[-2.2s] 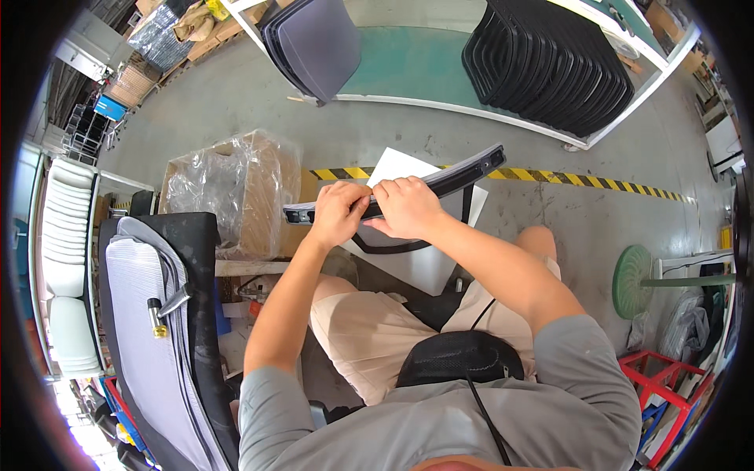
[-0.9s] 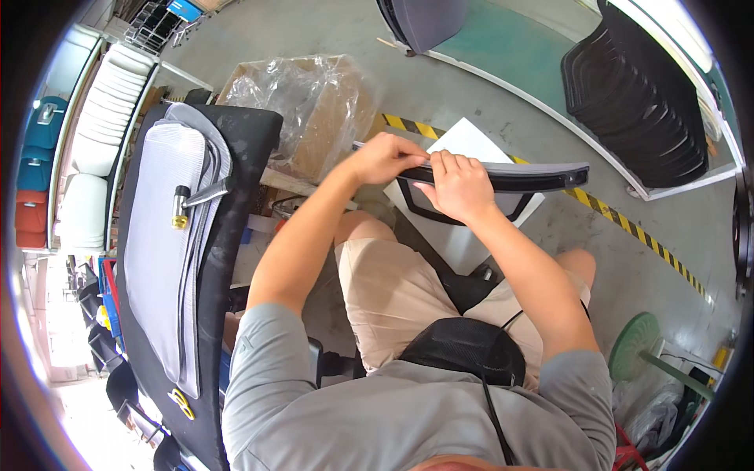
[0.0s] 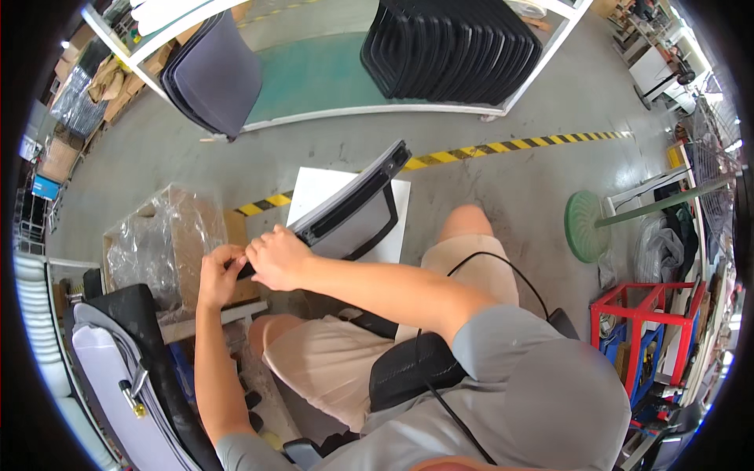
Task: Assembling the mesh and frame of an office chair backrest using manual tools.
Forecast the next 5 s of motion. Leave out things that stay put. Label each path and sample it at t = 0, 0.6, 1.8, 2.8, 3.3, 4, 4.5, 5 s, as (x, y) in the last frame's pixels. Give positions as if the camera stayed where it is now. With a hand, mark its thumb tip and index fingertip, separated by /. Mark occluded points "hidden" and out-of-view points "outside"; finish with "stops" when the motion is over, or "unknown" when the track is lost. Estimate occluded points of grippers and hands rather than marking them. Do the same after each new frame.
gray mesh chair backrest with black frame: (344, 217) (314, 233) (313, 232) (318, 233) (323, 236) (318, 228) (324, 232) (327, 236)
left hand: (243, 259)/(243, 255) (255, 255)/(251, 244) (243, 254)/(239, 242) (238, 260)/(235, 251) (234, 273)/(223, 264) (236, 271)/(215, 262) (235, 290)/(216, 276) (235, 296)/(216, 284)
right hand: (258, 279)/(260, 251) (268, 264)/(256, 236) (326, 214)/(313, 201) (372, 178)/(361, 160) (402, 164)/(387, 146) (396, 154)/(389, 129) (402, 157)/(406, 134) (410, 166)/(414, 142)

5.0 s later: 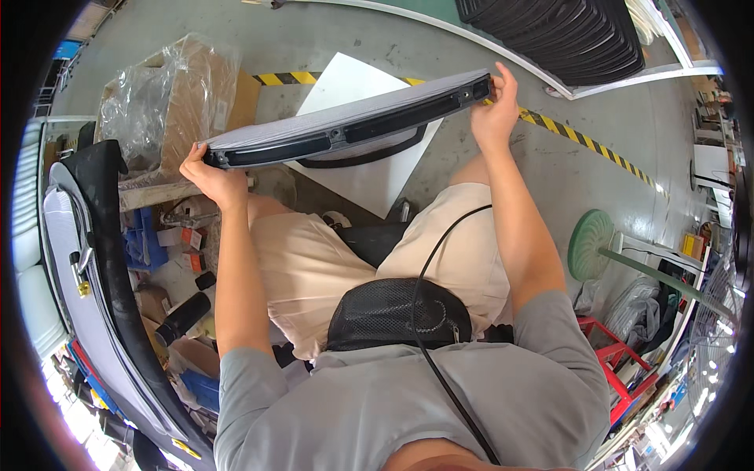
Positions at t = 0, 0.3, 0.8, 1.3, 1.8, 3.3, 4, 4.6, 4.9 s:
gray mesh chair backrest with black frame: (349, 127) (350, 136) (352, 141) (357, 141) (357, 138) (415, 118) (440, 117) (452, 72) (412, 72)
left hand: (221, 164)/(204, 145) (221, 175)/(204, 155) (221, 174)/(201, 155) (222, 172)/(198, 157) (220, 169)/(202, 153) (319, 115)/(314, 80) (480, 96)/(476, 69) (361, 168)/(327, 165) (283, 116)/(249, 105)
right hand: (471, 95)/(488, 74) (479, 100)/(492, 84) (483, 100)/(492, 88) (476, 100)/(485, 83) (473, 101)/(484, 85) (504, 95)/(501, 84) (399, 97)/(392, 74) (477, 31)/(459, 18) (540, 51)/(526, 23)

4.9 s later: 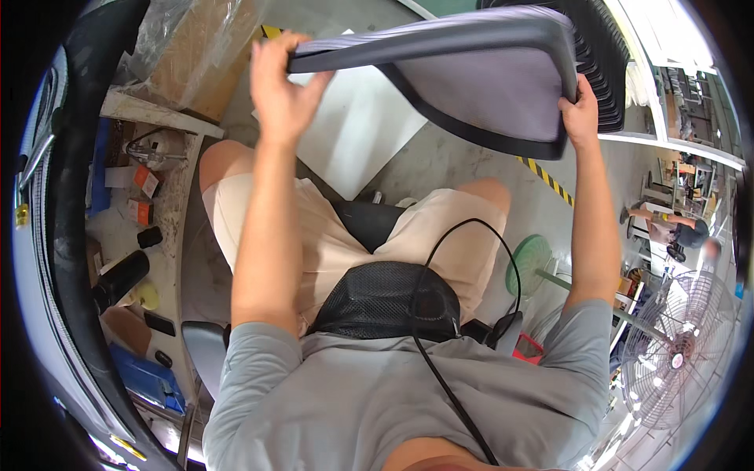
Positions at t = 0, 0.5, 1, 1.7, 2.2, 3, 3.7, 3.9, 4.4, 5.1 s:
gray mesh chair backrest with black frame: (465, 77) (388, 90) (386, 107) (371, 89) (372, 77) (375, 98) (368, 100) (366, 99) (365, 98) (378, 96)
left hand: (330, 67)/(306, 40) (346, 58)/(349, 48) (380, 101)/(388, 77) (432, 95)/(426, 93) (423, 82)/(416, 77) (371, 72)/(369, 67) (364, 76)/(361, 69) (354, 67)/(348, 60) (350, 68)/(347, 64) (337, 60)/(336, 58)
right hand: (556, 97)/(554, 72) (457, 91)/(466, 84) (470, 100)/(471, 83) (429, 119)/(437, 96) (424, 98)/(434, 70) (379, 92)/(399, 70) (357, 90)/(378, 71) (356, 88)/(375, 63) (350, 84)/(361, 65) (341, 78)/(354, 61)

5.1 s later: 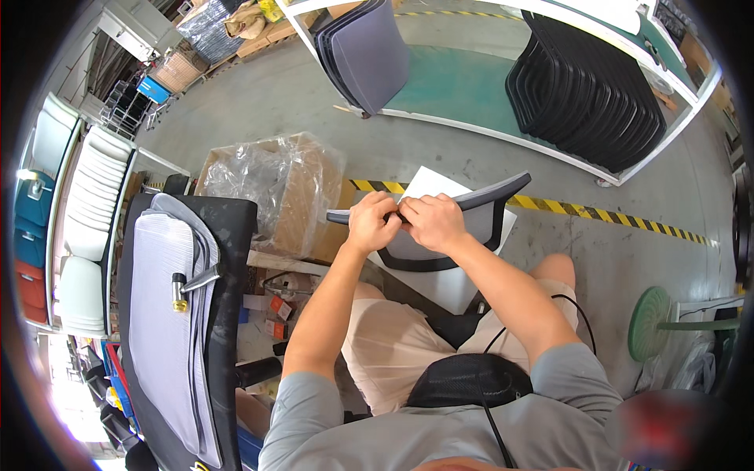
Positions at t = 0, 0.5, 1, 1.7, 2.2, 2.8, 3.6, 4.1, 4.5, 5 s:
gray mesh chair backrest with black frame: (434, 231) (443, 231) (450, 228) (443, 226) (443, 225) (444, 223) (443, 223) (439, 229) stops
left hand: (394, 214)/(394, 213) (377, 223)/(376, 218) (359, 219)/(361, 214) (345, 221)/(349, 215) (348, 228)/(353, 212) (357, 222)/(360, 215) (392, 210)/(394, 207) (397, 217)/(397, 210) (368, 220)/(367, 209) (361, 214)/(354, 205)
right hand: (404, 226)/(407, 211) (384, 240)/(396, 226) (378, 236)/(392, 224) (360, 238)/(372, 225) (362, 228)/(364, 215) (376, 224)/(379, 222) (406, 213)/(410, 213) (431, 211)/(428, 204) (432, 212)/(434, 208) (434, 212)/(435, 202)

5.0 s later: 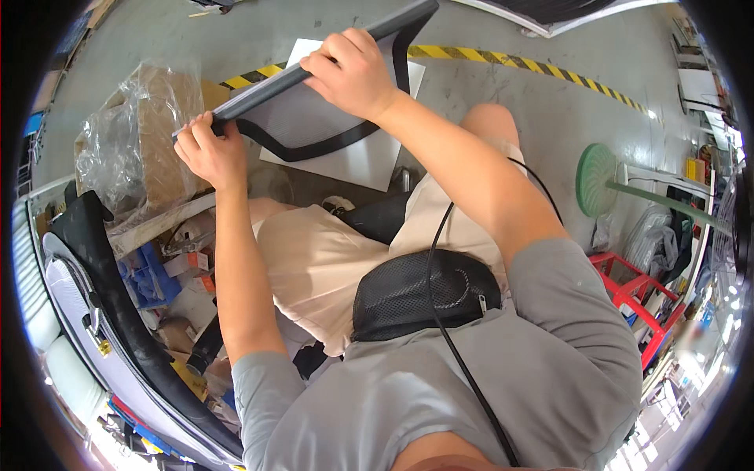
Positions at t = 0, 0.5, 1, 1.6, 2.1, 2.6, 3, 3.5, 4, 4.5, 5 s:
gray mesh chair backrest with black frame: (318, 100) (319, 105) (320, 108) (315, 106) (324, 100) (326, 114) (344, 159) (336, 104) (352, 65) (357, 97) (333, 105)
left hand: (224, 119)/(208, 112) (228, 126)/(215, 119) (228, 128)/(213, 122) (192, 124)/(180, 122) (184, 135)/(172, 135) (207, 175)/(194, 172) (289, 244)/(292, 232) (365, 69)/(364, 70) (344, 43)/(329, 38) (342, 88)/(290, 77) (222, 122)/(194, 129)
right hand: (313, 81)/(308, 67) (343, 74)/(344, 58) (399, 42)/(403, 33) (411, 15)/(414, 3) (410, 24)/(419, 9) (423, 71)/(434, 52) (458, 154)/(467, 116) (430, 101)/(444, 58) (491, 103)/(502, 80) (460, 78)/(479, 57) (433, 75)/(443, 57)

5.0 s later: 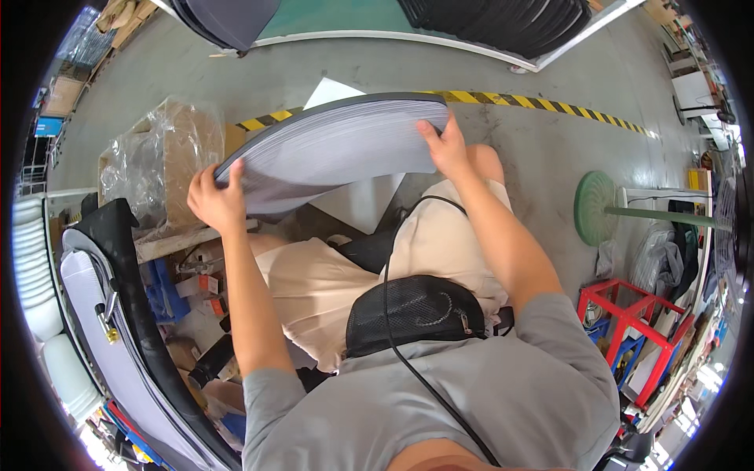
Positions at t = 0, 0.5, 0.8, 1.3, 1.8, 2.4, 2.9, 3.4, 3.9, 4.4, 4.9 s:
gray mesh chair backrest with black frame: (332, 151) (332, 156) (333, 158) (337, 157) (343, 165) (358, 148) (330, 177) (337, 169) stops
left hand: (238, 160)/(214, 164) (218, 190)/(228, 181) (223, 191)/(232, 180) (223, 197)/(230, 188) (235, 212)/(241, 205) (172, 364)/(161, 370) (203, 464)/(211, 464) (159, 397)/(153, 395) (116, 304)/(110, 307) (172, 421)/(170, 431) (227, 450)/(231, 462)
right hand: (416, 121)/(428, 105) (462, 107)/(451, 94) (463, 109)/(451, 94) (460, 114)/(450, 104) (463, 115)/(455, 105) (484, 73)/(473, 71) (373, 129)/(379, 121) (374, 241)/(374, 228) (441, 30)/(440, 31) outside outside

